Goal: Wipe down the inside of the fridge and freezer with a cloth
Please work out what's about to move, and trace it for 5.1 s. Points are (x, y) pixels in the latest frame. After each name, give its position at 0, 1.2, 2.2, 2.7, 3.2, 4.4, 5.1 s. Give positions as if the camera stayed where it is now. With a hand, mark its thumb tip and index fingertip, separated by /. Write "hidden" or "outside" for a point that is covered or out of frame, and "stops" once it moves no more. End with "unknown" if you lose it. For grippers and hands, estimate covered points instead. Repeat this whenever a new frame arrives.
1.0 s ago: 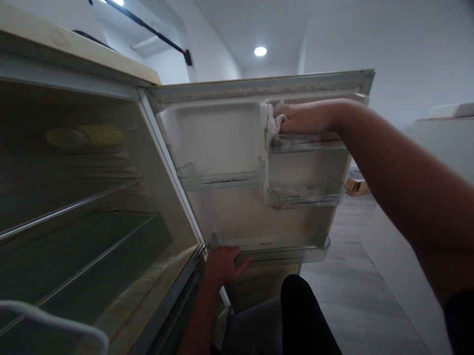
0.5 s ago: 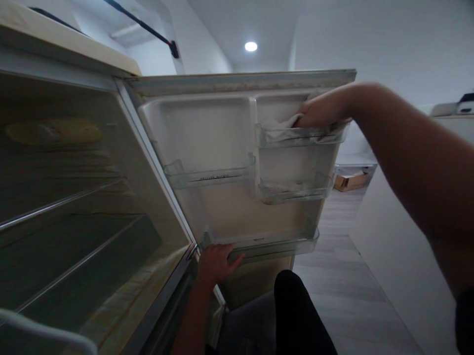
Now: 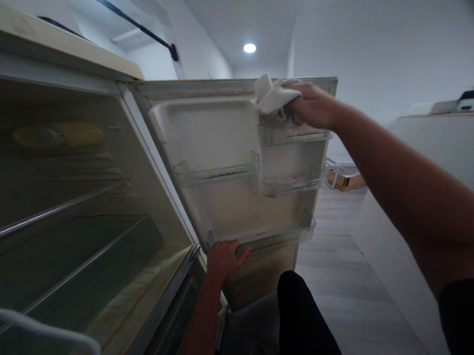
white cloth: hidden (277, 134) (298, 129) (260, 129) hidden (280, 137) (313, 142)

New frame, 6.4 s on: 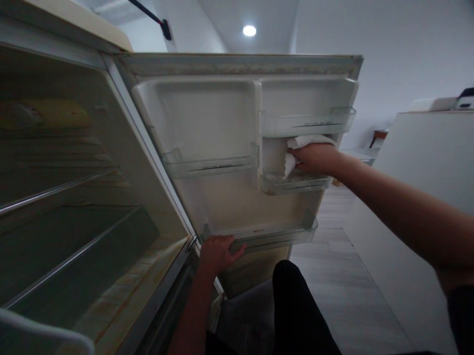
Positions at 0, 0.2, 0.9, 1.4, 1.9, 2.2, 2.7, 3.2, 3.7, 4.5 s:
white cloth: (295, 153) (273, 157) (296, 159) (281, 170) (297, 168) (306, 180) (273, 178) (282, 177) (284, 174) (263, 173)
left hand: (244, 245)/(231, 246) (245, 244)/(232, 245) (246, 241)/(233, 244) (245, 244)/(231, 246) (245, 245)/(231, 246) (244, 244)/(232, 243) (245, 242)/(232, 245) (248, 237)/(235, 240) stops
right hand: (295, 163)/(287, 154) (277, 167)/(269, 159) (294, 169)/(295, 166) (279, 182)/(270, 185) (301, 176)/(297, 179) (300, 185)/(286, 170) (280, 194)/(266, 175) (294, 183)/(282, 171) (278, 200)/(270, 184) (269, 178)/(261, 167)

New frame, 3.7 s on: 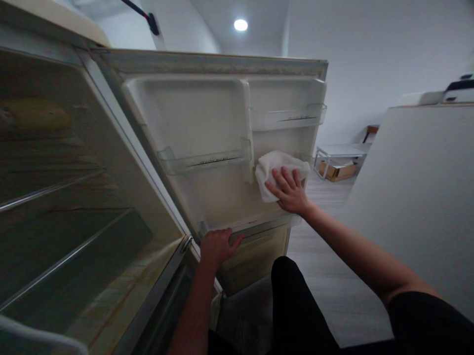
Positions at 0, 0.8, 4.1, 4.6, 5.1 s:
white cloth: (276, 171) (255, 170) (291, 180) stops
right hand: (271, 197)/(262, 181) (261, 175)/(252, 164) (297, 182)/(295, 169) stops

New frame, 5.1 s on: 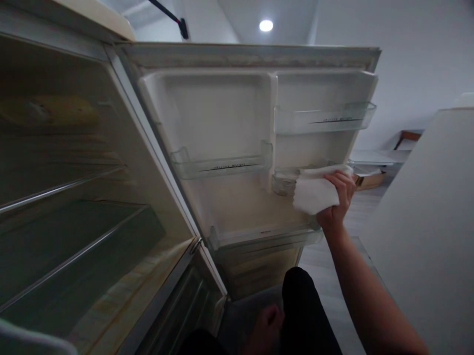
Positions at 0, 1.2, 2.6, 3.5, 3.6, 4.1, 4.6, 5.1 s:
white cloth: (317, 191) (212, 204) (234, 203) (236, 221) (247, 222) (292, 213) (296, 213) (232, 224)
left hand: (286, 310)/(282, 321) (251, 253)/(246, 246) (249, 255)/(245, 250) (248, 256)/(244, 251) (248, 257)/(243, 251) (250, 254)/(245, 249) (251, 251)/(247, 246) (251, 250)/(248, 244)
right hand: (325, 195)/(323, 178) (205, 193)/(198, 191) (243, 200)/(236, 178) (236, 213)/(219, 204) (248, 214)/(231, 205) (300, 208)/(290, 199) (299, 206)/(285, 197) (232, 214)/(212, 203)

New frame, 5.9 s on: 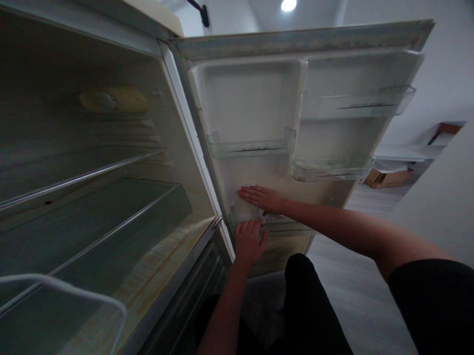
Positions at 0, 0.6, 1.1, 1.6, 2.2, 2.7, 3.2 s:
white cloth: (250, 210) (306, 209) (289, 209) (248, 211) (301, 202) (276, 207) (238, 213)
left hand: (264, 231)/(262, 225) (264, 231)/(263, 225) (266, 229)/(264, 224) (265, 230)/(262, 225) (266, 229)/(264, 223) (252, 232)/(245, 220) (253, 231)/(244, 221)
right hand: (259, 211)/(237, 196) (303, 204)/(286, 202) (290, 203)/(272, 203) (252, 203)/(234, 198) (306, 196)/(288, 189) (278, 208)/(268, 196) (241, 219)/(239, 214)

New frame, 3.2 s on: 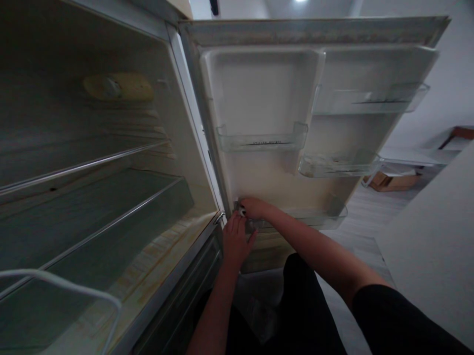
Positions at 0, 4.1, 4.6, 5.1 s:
white cloth: (241, 210) (314, 217) (305, 219) (250, 220)
right hand: (243, 216)/(241, 211) (314, 220)/(319, 220) (305, 222)/(311, 229) (262, 223)/(249, 210)

